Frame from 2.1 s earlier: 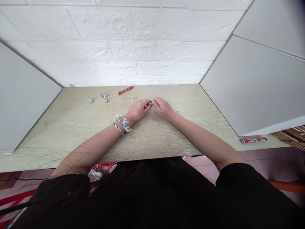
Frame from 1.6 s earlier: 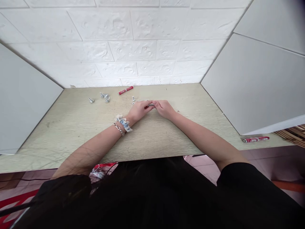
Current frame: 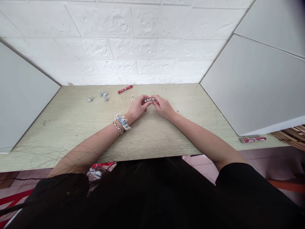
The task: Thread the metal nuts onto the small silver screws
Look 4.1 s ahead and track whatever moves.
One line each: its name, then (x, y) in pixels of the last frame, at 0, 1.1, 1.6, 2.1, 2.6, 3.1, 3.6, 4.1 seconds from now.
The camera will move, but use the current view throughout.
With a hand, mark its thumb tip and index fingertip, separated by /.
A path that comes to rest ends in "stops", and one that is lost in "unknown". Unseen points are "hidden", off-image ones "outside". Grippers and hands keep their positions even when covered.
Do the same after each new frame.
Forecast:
right hand: (152, 102)/(149, 99) (151, 102)/(154, 108) (152, 103)/(148, 101) (151, 102)/(147, 99) (152, 101)/(149, 100) (151, 103)/(149, 100) (151, 104)/(149, 100) (150, 103)/(149, 105)

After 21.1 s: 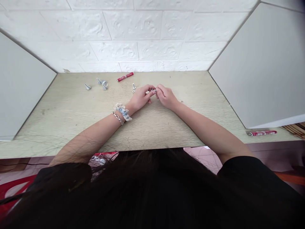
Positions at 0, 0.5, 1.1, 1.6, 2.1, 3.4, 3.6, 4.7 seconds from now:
left hand: (155, 91)/(156, 91) (155, 93)/(148, 97) (153, 90)/(147, 99) (151, 89)/(148, 98) (151, 89)/(147, 99) (152, 90)/(148, 99) (152, 91)/(148, 100) (150, 88)/(150, 96)
right hand: (156, 89)/(157, 95) (156, 87)/(158, 95) (153, 93)/(153, 91) (152, 93)/(152, 91) (152, 93)/(152, 92) (152, 94)/(152, 92) (153, 93)/(154, 97) (148, 104)/(153, 103)

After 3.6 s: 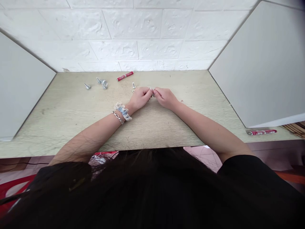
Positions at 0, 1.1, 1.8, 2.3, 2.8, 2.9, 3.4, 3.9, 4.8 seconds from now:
small silver screw: hidden hidden hidden hidden (156, 86) (155, 86) (154, 88) (155, 88) (154, 94)
left hand: (152, 90)/(148, 100) (150, 87)/(150, 95) (156, 99)/(156, 93) (156, 98)/(156, 97) (153, 91)/(153, 89) (152, 90)/(152, 88) (152, 90)/(151, 88) (154, 91)/(152, 89) (154, 96)/(158, 87)
right hand: (153, 92)/(154, 96) (148, 104)/(153, 103) (156, 87)/(156, 90) (156, 88)/(154, 89) (155, 88)/(153, 85) (156, 88)/(153, 85) (157, 86)/(155, 88) (156, 88)/(157, 93) (153, 91)/(154, 95)

